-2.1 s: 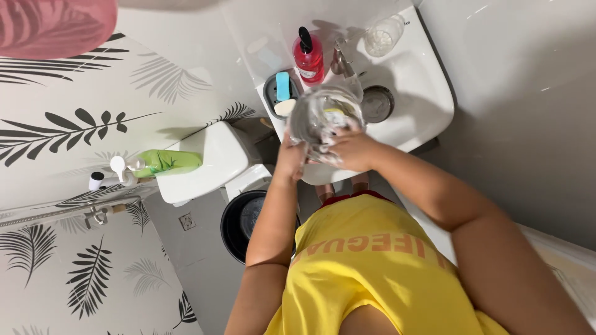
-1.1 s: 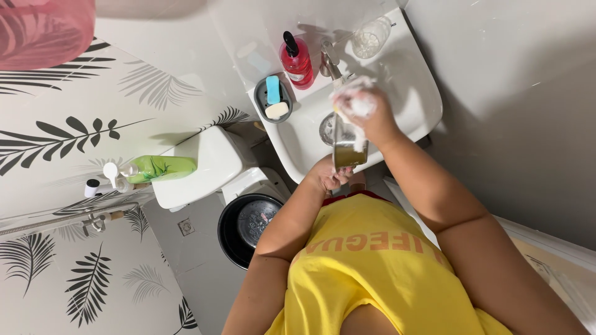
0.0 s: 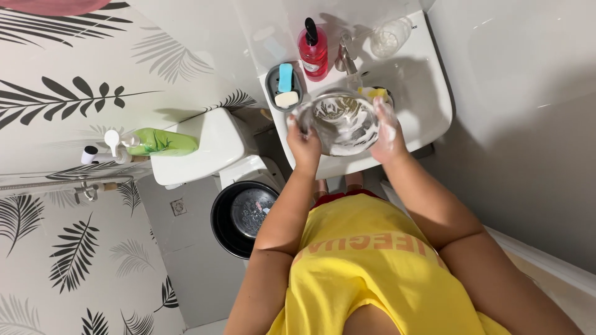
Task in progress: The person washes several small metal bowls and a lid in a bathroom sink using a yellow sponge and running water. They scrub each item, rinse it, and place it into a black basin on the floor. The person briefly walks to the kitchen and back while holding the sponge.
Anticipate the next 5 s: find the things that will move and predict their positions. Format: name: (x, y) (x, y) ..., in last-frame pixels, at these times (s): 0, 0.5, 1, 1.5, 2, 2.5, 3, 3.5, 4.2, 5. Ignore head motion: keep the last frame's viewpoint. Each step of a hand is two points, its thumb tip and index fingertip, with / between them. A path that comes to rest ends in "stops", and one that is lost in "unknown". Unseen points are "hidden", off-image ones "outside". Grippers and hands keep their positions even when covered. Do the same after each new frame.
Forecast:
large steel bowl: (342, 123) (334, 137) (325, 139) (330, 127) (335, 112) stops
small steel bowl: (378, 100) (378, 100) (375, 103) (383, 109) (346, 139) (341, 142) (327, 133) (320, 126) (327, 128) (318, 127)
yellow and green sponge: (376, 96) (369, 109) (384, 120) (396, 128) (361, 164) (337, 146) (334, 149) (331, 152) (324, 149) (316, 144)
left hand: (309, 127)/(301, 111) (305, 129)/(299, 114) (302, 152)/(291, 133) (311, 147)/(296, 133) (339, 130)/(343, 129) (331, 130)/(340, 125) (316, 126)/(324, 125) (300, 125)/(323, 108) (312, 129)/(320, 115) (297, 129)/(312, 118)
right hand: (371, 107)/(366, 95) (353, 125)/(363, 104) (382, 140)/(374, 126) (389, 111)/(388, 111) (355, 148)/(349, 144) (325, 137)/(321, 136) (330, 168)/(327, 153) (334, 166)/(334, 155) (331, 157)/(323, 145) (324, 176)/(318, 158)

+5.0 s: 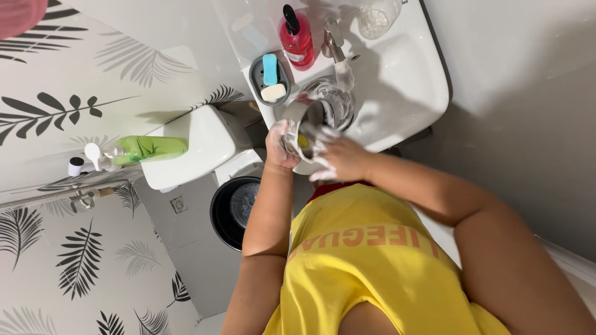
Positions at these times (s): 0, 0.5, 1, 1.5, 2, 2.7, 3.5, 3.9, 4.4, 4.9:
small steel bowl: (304, 128) (301, 125) (318, 124) (308, 134) (324, 133) (356, 136) (347, 133) (328, 129) (320, 118) (327, 129)
yellow and green sponge: (305, 140) (307, 126) (323, 128) (313, 120) (330, 121) (385, 75) (345, 108) (329, 107) (331, 126) (398, 32)
left hand: (284, 126)/(299, 113) (285, 118)/(298, 106) (299, 114)/(312, 111) (286, 117)/(300, 113) (296, 113)/(312, 110) (325, 123)/(332, 124) (340, 131)/(347, 123) (312, 128)/(327, 115) (283, 119)/(311, 107) (295, 131)/(311, 126)
right hand: (317, 173)/(309, 155) (293, 173)/(287, 124) (311, 164)/(321, 149) (332, 131)/(317, 116) (321, 130)/(317, 120) (374, 80)/(395, 55) (338, 114)/(338, 101) (324, 124)/(320, 112) (330, 138)/(327, 130) (406, 32)/(400, 29)

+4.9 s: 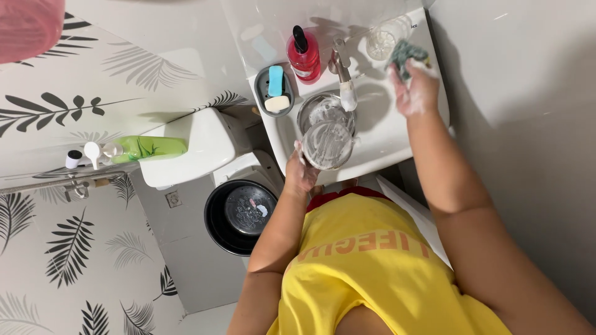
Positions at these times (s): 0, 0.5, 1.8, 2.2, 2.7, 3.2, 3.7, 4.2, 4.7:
small steel bowl: (328, 144) (330, 130) (348, 120) (352, 124) (346, 123) (347, 120) (339, 122) (365, 122) (341, 122)
yellow and green sponge: (407, 58) (391, 37) (389, 31) stops
left hand: (296, 143)/(312, 139) (322, 154)/(321, 151) (328, 149)/(338, 142) (338, 122)/(334, 111) (336, 115)/(335, 112) (334, 106)/(321, 120) (317, 110)/(326, 119) (351, 102)/(359, 102) (330, 109)/(332, 102)
right hand: (415, 58)/(409, 54) (408, 33)/(417, 26) (364, 118)/(366, 113) (370, 114)/(366, 106) (353, 142)/(354, 141) (363, 95)/(361, 95) (342, 120)/(345, 100) (363, 119)/(368, 122) (338, 124)/(341, 120)

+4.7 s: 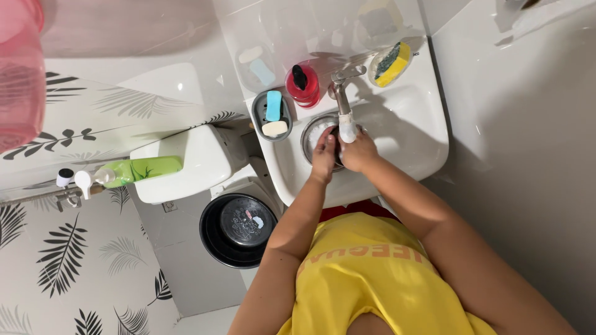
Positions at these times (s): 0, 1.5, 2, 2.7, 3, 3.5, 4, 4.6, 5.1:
small steel bowl: (343, 147) (364, 148) (340, 139) (364, 146) (355, 149) (352, 149) (357, 150) stops
left hand: (332, 135)/(334, 126) (341, 139)/(349, 135) (313, 141)/(318, 129) (348, 132)/(359, 135) (343, 134)/(343, 128) (345, 134)/(345, 130) stops
right hand: (339, 148)/(342, 144) (362, 173)/(355, 163) (365, 128)/(360, 125) (355, 165)/(359, 161) (367, 165)/(354, 153) (373, 156)/(366, 139) (369, 160)/(366, 142) (366, 159)/(365, 140) (367, 163)/(366, 150)

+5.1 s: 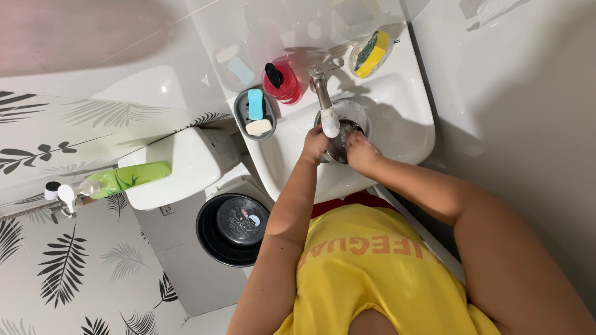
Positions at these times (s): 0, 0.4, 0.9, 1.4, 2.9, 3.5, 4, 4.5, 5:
small steel bowl: (344, 140) (344, 131) (365, 124) (334, 127) (360, 140) (323, 137) (331, 139) (339, 139) (338, 135)
left hand: (332, 128)/(330, 126) (329, 124)/(328, 113) (336, 121)/(344, 119) (306, 130)/(312, 119) (340, 122)/(348, 121) (311, 124)/(308, 112) (319, 129)/(318, 124) (334, 132)/(330, 123) (328, 129)/(327, 123)
right hand: (354, 155)/(353, 141) (349, 156)/(349, 147) (375, 129)/(383, 109) (354, 136)/(358, 118) (367, 121)/(369, 126) (339, 163)/(335, 143) (341, 151)/(339, 142) (341, 150)/(340, 133) (335, 146)/(336, 133)

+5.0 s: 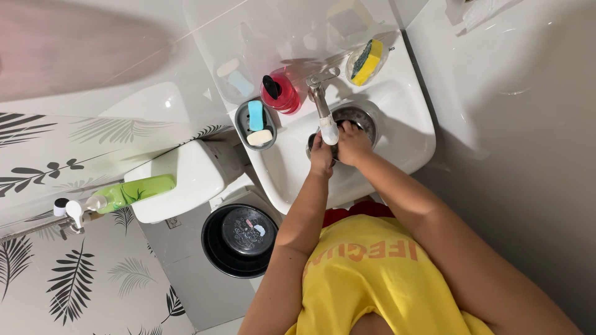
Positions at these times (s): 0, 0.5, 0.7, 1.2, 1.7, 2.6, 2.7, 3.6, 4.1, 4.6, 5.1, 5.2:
small steel bowl: (339, 141) (339, 141) (335, 144) (342, 136) (341, 150) (317, 150) (311, 149) (243, 215) (250, 225) (246, 224) (233, 235) (233, 235)
shallow steel bowl: (319, 146) (319, 146) (319, 146) (319, 146) (319, 146) hidden hidden (307, 143) (308, 146) (306, 152) (336, 144) (339, 133)
left hand: (328, 136)/(328, 131) (331, 128)/(331, 125) (320, 129)/(325, 127) (315, 127)/(323, 129) (315, 135)/(326, 131) (308, 158)/(302, 136) (305, 162)/(299, 139) (251, 224)/(250, 224) (258, 231)/(256, 236) (260, 228)/(254, 232) (265, 178)/(265, 172) (293, 167)/(295, 159)
right hand: (336, 152)/(336, 140) (337, 153)/(335, 140) (341, 164)/(339, 160) (363, 115)/(349, 118) (353, 118)/(347, 125) (332, 175)/(327, 160) (325, 180)/(319, 165) (315, 175)/(309, 170) (311, 175)/(310, 165) (310, 175)/(308, 166) (356, 142)/(358, 138) (359, 134)/(362, 130)

